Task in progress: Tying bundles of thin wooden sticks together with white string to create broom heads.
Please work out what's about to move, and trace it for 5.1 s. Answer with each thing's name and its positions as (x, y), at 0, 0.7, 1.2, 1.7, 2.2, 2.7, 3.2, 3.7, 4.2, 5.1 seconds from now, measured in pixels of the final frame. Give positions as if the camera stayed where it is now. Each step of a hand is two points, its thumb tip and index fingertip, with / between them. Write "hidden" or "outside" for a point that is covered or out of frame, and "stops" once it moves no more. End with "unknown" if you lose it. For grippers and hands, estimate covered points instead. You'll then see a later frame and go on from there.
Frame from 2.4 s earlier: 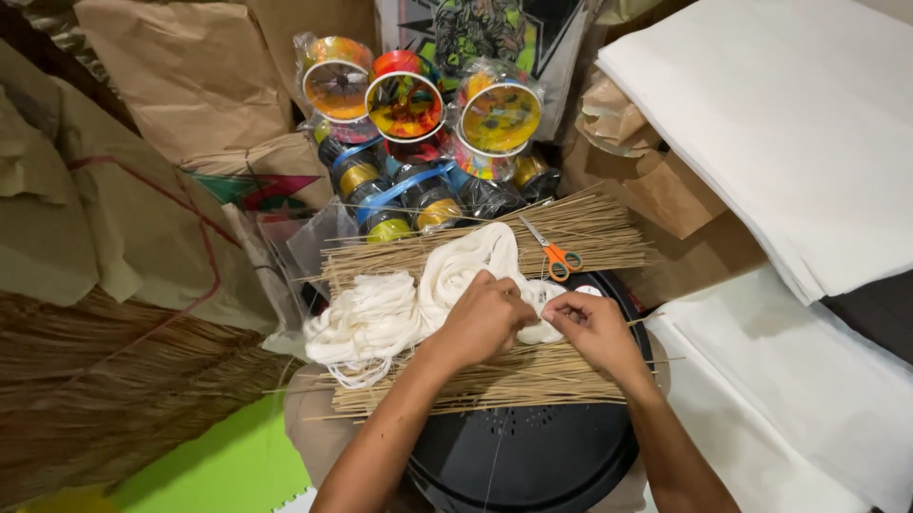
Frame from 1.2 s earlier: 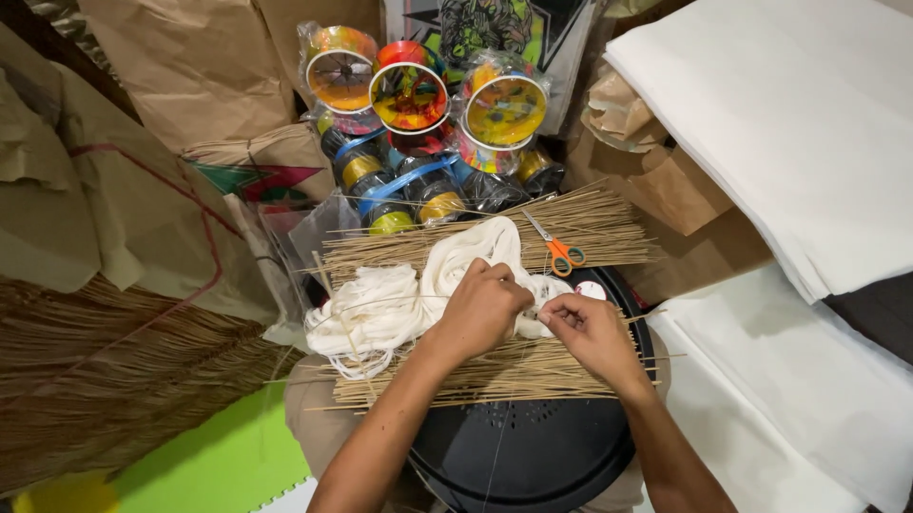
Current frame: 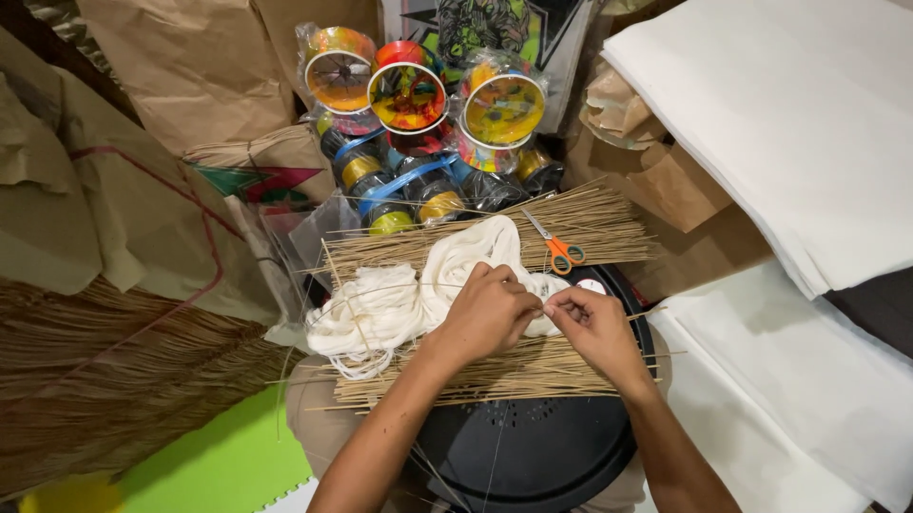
thin crossed wooden stick frame: (354, 299) (351, 297) (350, 298) (350, 299) (342, 304) (350, 295) (351, 292) (347, 297) (345, 296) (374, 333)
thin white thread: (506, 406) (508, 405) (506, 407) (508, 407) (508, 408) (506, 405) (507, 403) (505, 403) (518, 405) (540, 399)
left hand: (534, 314)/(534, 314) (534, 304)/(535, 311) (533, 305)/(536, 320) (533, 307)/(534, 323) (521, 302)/(528, 310) (538, 317)/(540, 313) (533, 308)/(532, 312) (533, 308)/(532, 312) (553, 310)/(560, 304) (540, 291)/(542, 289)
right hand: (551, 312)/(545, 308) (546, 317)/(540, 315) (540, 322)/(542, 319) (536, 324)/(538, 321) (537, 319)/(530, 314) (540, 316)/(532, 311) (534, 310)/(529, 308) (532, 310)/(527, 308) (553, 310)/(540, 301) (535, 301)/(533, 287)

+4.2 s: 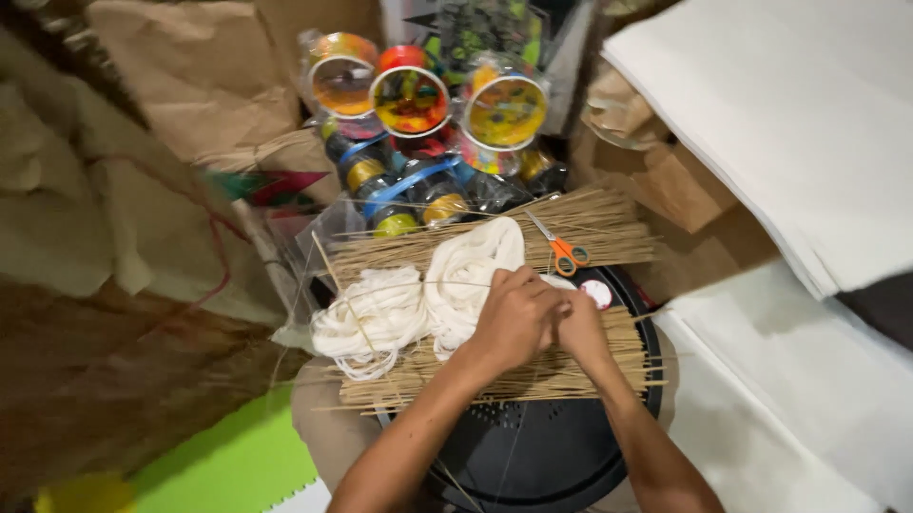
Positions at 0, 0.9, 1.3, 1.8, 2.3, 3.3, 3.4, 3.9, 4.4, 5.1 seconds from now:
thin crossed wooden stick frame: (349, 298) (377, 335) (374, 337) (373, 340) (374, 354) (366, 350) stops
thin white thread: (522, 406) (543, 400) (543, 398) (543, 399) (541, 397) (554, 396) stops
left hand: (557, 311)/(563, 305) (542, 292)/(545, 290) (540, 290)/(546, 288) (535, 294)/(540, 291) (532, 298)/(536, 297) (536, 296)/(542, 290) (534, 294)/(544, 291) (532, 297)/(537, 290) stops
right hand: (557, 311)/(544, 303) (539, 302)/(536, 288) (536, 298)/(537, 290) (544, 296)/(539, 289) (544, 290)/(545, 289) (538, 296)/(539, 289) (538, 296)/(538, 288) (548, 284)/(538, 282) (553, 292)/(547, 281) (552, 290)/(549, 289)

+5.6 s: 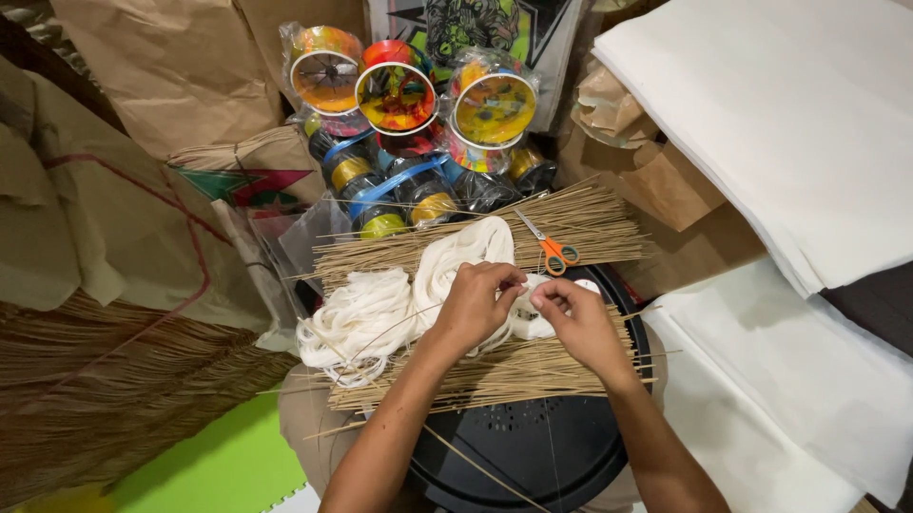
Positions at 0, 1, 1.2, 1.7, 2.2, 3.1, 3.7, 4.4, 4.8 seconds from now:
right hand: (535, 299)/(530, 295) (536, 280)/(533, 280) (539, 290)/(537, 291) (538, 287)/(533, 286) (552, 292)/(543, 274) (541, 290)/(538, 286) (538, 305)/(534, 302) (545, 293)/(541, 283) (541, 288)/(536, 282)

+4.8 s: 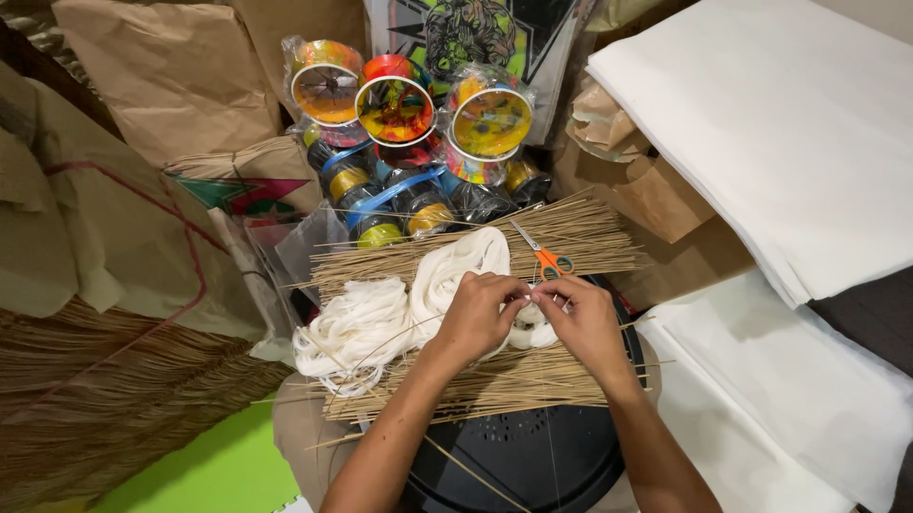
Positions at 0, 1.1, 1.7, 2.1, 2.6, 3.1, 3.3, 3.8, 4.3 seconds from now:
thin white thread: (546, 403) (550, 404) (562, 403) (555, 402) (565, 402) stops
left hand: (522, 305)/(528, 297) (528, 312)/(535, 300) (523, 297)/(531, 283) (526, 305)/(534, 290) (522, 288)/(527, 271) (523, 290)/(529, 273) stops
right hand: (537, 298)/(532, 292) (531, 304)/(530, 304) (538, 300)/(537, 294) (534, 296)/(534, 297) (537, 298)/(536, 297) (546, 291)/(543, 265) (538, 293)/(536, 278) stops

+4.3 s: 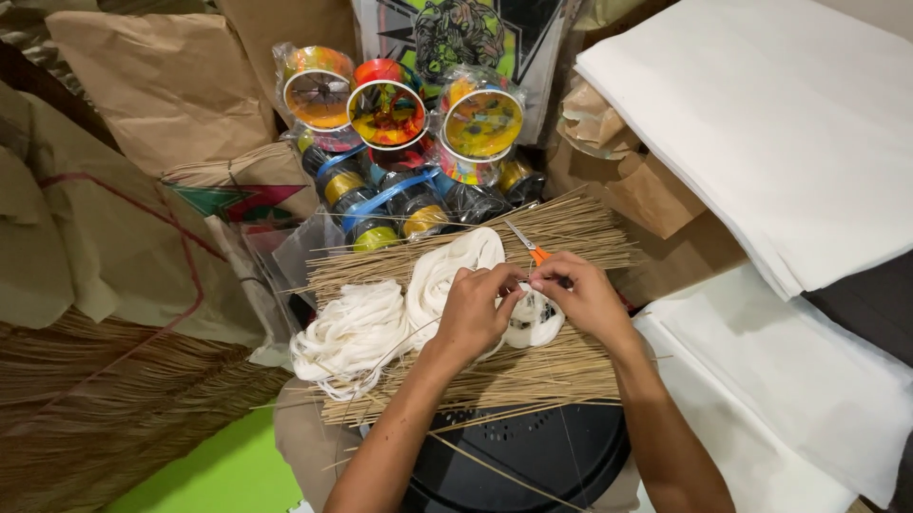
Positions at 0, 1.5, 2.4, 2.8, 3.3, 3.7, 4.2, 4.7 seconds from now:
right hand: (537, 286)/(532, 280) (534, 293)/(532, 291) (531, 298)/(530, 299) (533, 291)/(534, 292) stops

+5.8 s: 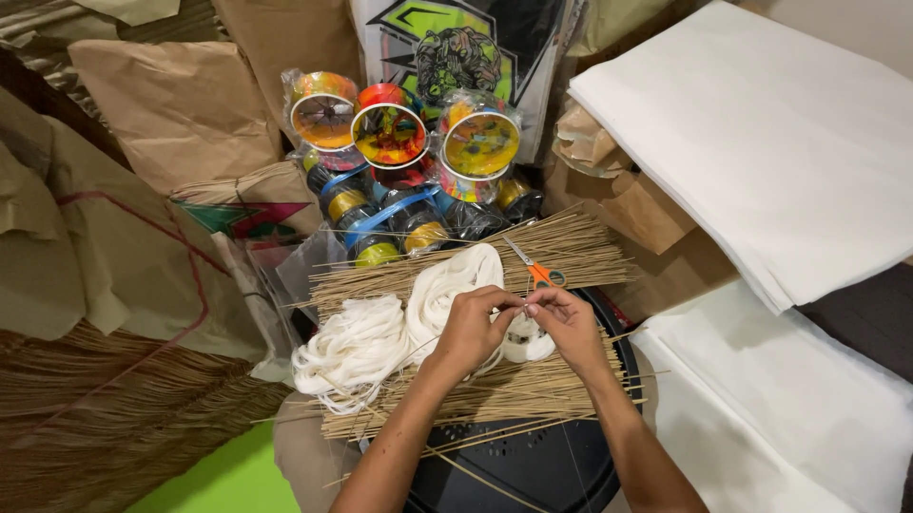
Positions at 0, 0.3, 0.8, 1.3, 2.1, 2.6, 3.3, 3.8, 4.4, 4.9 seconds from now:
right hand: (528, 307)/(528, 298) (527, 301)/(528, 288) (529, 303)/(523, 297) (537, 297)/(538, 284) (529, 312)/(545, 280) (545, 309)/(558, 279) (598, 334)/(578, 322) (590, 324)/(570, 304) (550, 322)/(519, 307) (551, 319)/(520, 310)

